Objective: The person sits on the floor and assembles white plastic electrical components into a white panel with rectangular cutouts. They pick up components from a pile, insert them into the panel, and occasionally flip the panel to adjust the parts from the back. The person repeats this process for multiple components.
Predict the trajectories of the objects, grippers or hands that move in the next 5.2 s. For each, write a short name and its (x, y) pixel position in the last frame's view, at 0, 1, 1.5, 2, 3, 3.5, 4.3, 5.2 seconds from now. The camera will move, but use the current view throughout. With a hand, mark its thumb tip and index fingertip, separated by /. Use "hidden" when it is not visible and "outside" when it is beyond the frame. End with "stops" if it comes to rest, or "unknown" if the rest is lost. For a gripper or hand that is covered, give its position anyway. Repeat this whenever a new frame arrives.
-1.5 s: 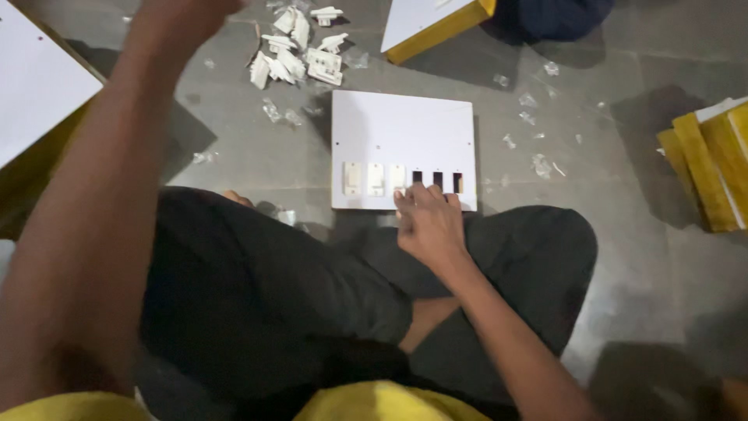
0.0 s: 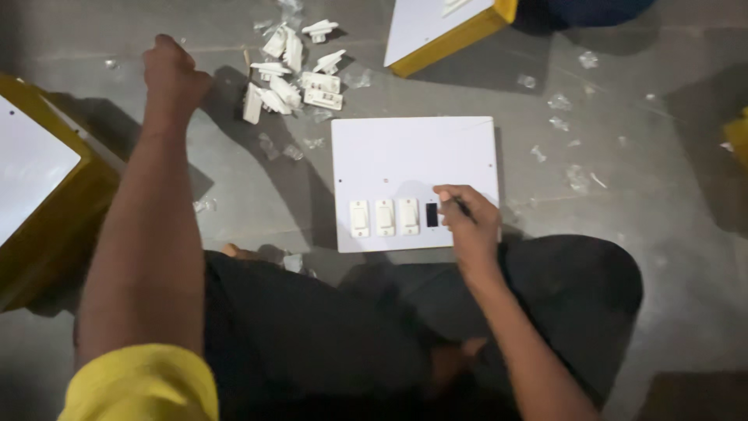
white switch panel with yellow wooden frame: (415, 182) (415, 182) (415, 182) (422, 185) (419, 178) (440, 111) (392, 152) (413, 177)
left hand: (208, 71)/(180, 47) (379, 176)/(382, 173) (414, 197)/(416, 183) (412, 245)/(419, 214) (426, 238)/(434, 208) (425, 189)/(365, 134) (360, 175)/(369, 164) (375, 155)/(389, 166)
right hand: (442, 197)/(438, 193) (440, 202)/(430, 203) (464, 191)/(454, 184) (507, 187)/(508, 197) (557, 186)/(553, 173) (532, 185)/(531, 177) (508, 183)/(509, 181) (407, 193)/(415, 176)

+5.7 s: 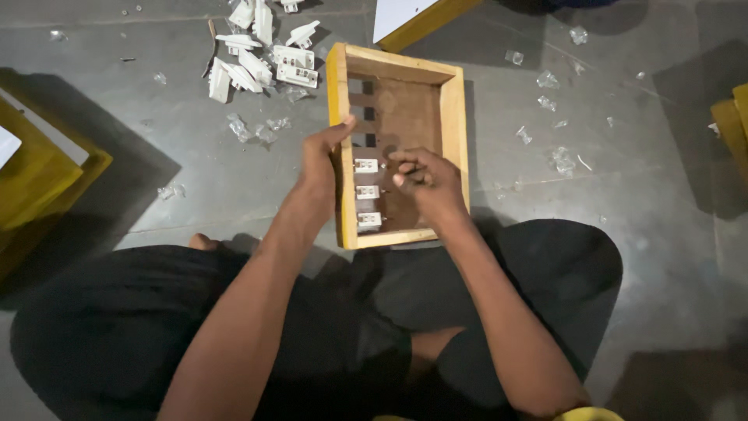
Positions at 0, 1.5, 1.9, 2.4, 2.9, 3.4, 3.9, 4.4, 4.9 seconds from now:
left hand: (348, 120)/(369, 134) (352, 115)/(368, 131) (351, 115)/(369, 132) (352, 117)/(371, 132) (353, 118)/(368, 135) (352, 120)/(364, 138) (356, 134)/(359, 145) (365, 133)/(366, 143) (363, 134)/(366, 146)
right hand: (391, 179)/(391, 159) (379, 190)/(382, 165) (378, 189)/(382, 166) (376, 188)/(381, 166) (377, 188)/(381, 166) (378, 177)/(386, 167) (376, 161)/(378, 151) (384, 170)/(380, 159) (384, 169)/(380, 153)

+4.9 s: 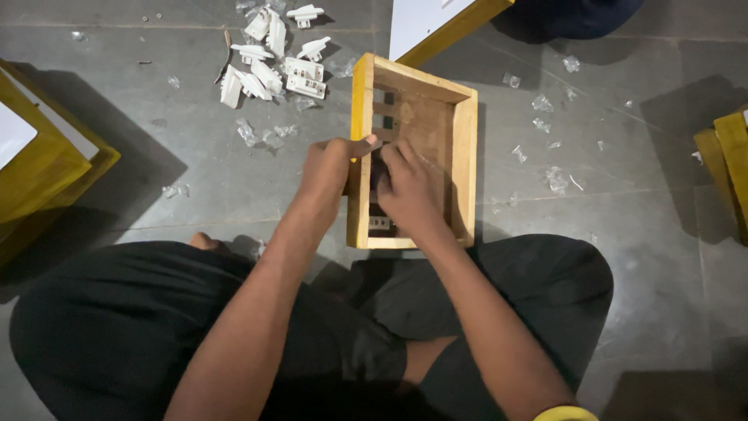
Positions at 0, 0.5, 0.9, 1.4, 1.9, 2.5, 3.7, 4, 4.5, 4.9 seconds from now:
right hand: (387, 176)/(384, 160) (392, 178)/(382, 164) (390, 179)/(380, 159) (384, 178)/(381, 167) (385, 183)/(382, 167) (392, 181)/(381, 167) (385, 183)/(384, 143) (385, 185)/(383, 158) (392, 185)/(379, 165) (392, 186)/(375, 160)

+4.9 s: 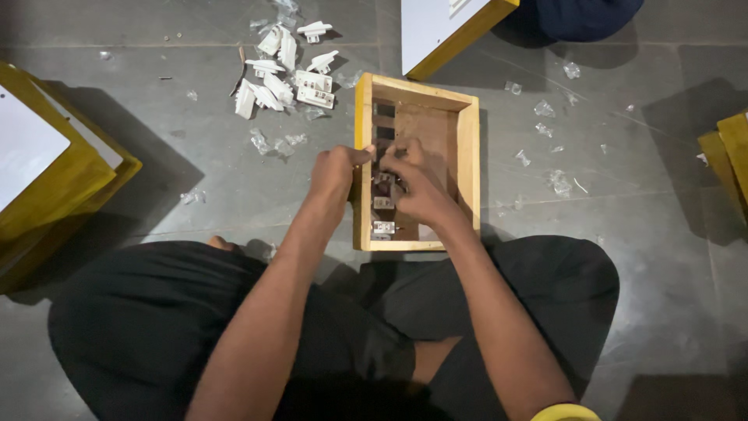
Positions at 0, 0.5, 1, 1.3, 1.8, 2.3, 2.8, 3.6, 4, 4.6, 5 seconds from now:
white switch panel with yellow wooden frame: (417, 164) (418, 166) (419, 169) (422, 169) (425, 169) (426, 164) (426, 165) (360, 137) (417, 248) (410, 205) (384, 208)
white plastic switch: (314, 97) (314, 97) (314, 97) (314, 97) (314, 97) (314, 97) (314, 97) (314, 97) (314, 97) (351, 96) (348, 92)
left hand: (369, 149)/(370, 161) (368, 152)/(371, 165) (371, 151)/(372, 166) (376, 149)/(377, 163) (377, 148)/(376, 162) (381, 145)/(382, 158) (380, 145)/(377, 163) (369, 135)/(322, 135) (466, 294)/(481, 268) (354, 109)/(346, 90) (337, 89)/(340, 84)
right hand: (398, 191)/(382, 166) (397, 197)/(383, 171) (387, 194)/(385, 170) (393, 190)/(386, 168) (391, 188)/(392, 155) (390, 169)/(401, 139) (388, 182)/(399, 135) (508, 147)/(490, 140) (576, 139)/(521, 160) (471, 191)/(483, 191) (466, 183)/(470, 181)

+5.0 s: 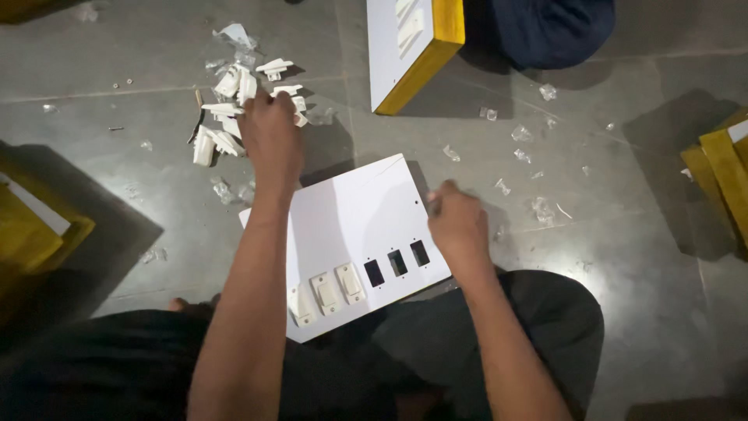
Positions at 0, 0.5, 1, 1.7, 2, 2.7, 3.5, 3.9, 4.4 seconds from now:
white plastic switch: (298, 118) (381, 227) (377, 258) (370, 256) (368, 275) (367, 272) (358, 260) (373, 277) (373, 277)
left hand: (282, 118)/(285, 114) (375, 200)/(376, 196) (366, 243)/(365, 232) (368, 237)/(363, 242) (365, 258)/(362, 249) unknown
right hand: (428, 206)/(432, 203) (397, 235)/(390, 205) (378, 283)/(376, 256) (390, 261)/(385, 253) (391, 276)/(387, 263) (371, 287)/(364, 248) (372, 280)/(364, 239) (382, 238)/(386, 227) (378, 244)/(377, 216)

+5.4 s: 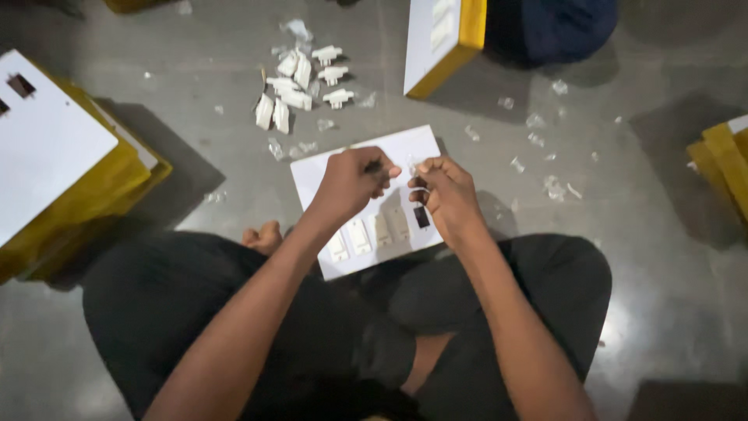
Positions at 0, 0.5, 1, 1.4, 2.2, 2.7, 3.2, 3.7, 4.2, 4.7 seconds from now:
small clear plastic screw packet: (416, 168) (405, 168) (410, 171) (409, 161) (413, 172) (401, 164) (398, 172) (392, 173) (392, 169) (393, 180)
left hand: (399, 168)/(390, 176) (398, 158)/(396, 168) (400, 162)/(396, 162) (414, 161)/(399, 165) (404, 187)/(403, 184) (395, 161)/(397, 164) (395, 171)/(395, 179) (382, 178)/(386, 174) (389, 178)/(392, 178) (389, 171)/(389, 173)
right hand: (421, 169)/(420, 170) (416, 167)/(412, 168) (418, 165)/(414, 165) (421, 164)/(419, 163) (422, 169)/(419, 168) (421, 166)/(419, 158) (401, 165)/(405, 171) (397, 173)/(400, 170) (396, 172)/(414, 152) (399, 178)/(418, 159)

